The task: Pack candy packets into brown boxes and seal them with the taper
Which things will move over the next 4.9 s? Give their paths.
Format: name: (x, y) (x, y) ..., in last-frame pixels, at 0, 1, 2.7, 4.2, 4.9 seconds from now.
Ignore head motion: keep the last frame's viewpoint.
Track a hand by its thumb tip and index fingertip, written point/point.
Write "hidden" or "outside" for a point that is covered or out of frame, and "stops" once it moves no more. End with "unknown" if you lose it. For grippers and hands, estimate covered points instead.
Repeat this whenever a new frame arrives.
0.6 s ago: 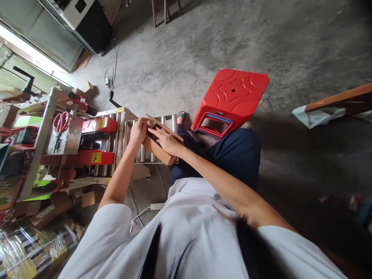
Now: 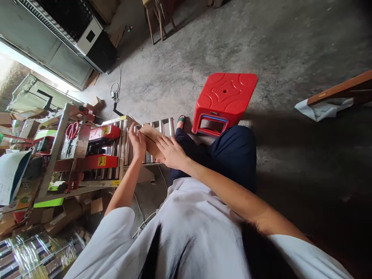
brown cardboard box of candy packets: (151, 142) (118, 144) hidden hidden hidden
brown cardboard box of candy packets: hidden hidden (143, 142) (151, 144) (148, 140)
left hand: (138, 132)/(134, 123) (143, 142)/(132, 127) unknown
right hand: (155, 159)/(153, 142) (278, 138)/(261, 137) (165, 148)/(165, 151) (152, 144)/(149, 125) (152, 161)/(150, 137)

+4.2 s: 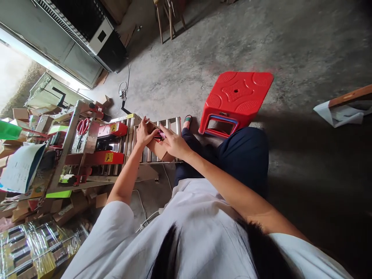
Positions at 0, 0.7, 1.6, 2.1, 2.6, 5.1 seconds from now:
left hand: (156, 129)/(146, 117) (149, 136)/(147, 129) (150, 143)/(152, 139) (150, 143)/(154, 139) (153, 138)/(152, 139) (229, 151)/(230, 143)
right hand: (159, 142)/(156, 123) (158, 159)/(157, 135) (157, 158)/(156, 139) stops

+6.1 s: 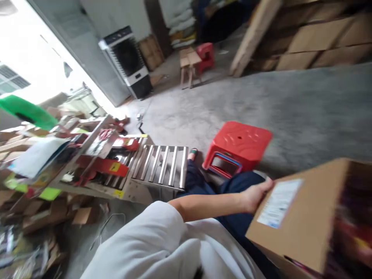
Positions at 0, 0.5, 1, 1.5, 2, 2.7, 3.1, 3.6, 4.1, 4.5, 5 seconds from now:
brown cardboard box of candy packets: (314, 217) (158, 165) (159, 167) (162, 169) (163, 167) (163, 167) (165, 168) (165, 169) stops

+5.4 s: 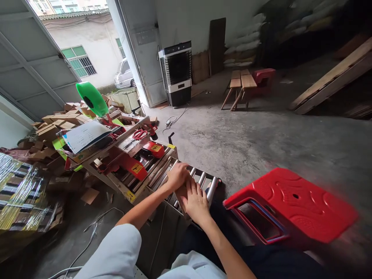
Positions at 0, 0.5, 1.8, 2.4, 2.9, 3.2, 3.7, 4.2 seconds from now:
brown cardboard box of candy packets: (187, 192) (180, 179) hidden hidden hidden hidden hidden hidden
brown cardboard box of candy packets: hidden hidden hidden hidden hidden outside (183, 186) (188, 190)
left hand: (188, 174)/(191, 169) (193, 197)/(195, 175) (274, 273)/(269, 259) unknown
right hand: (185, 197)/(187, 183) (231, 203)/(228, 197) unknown

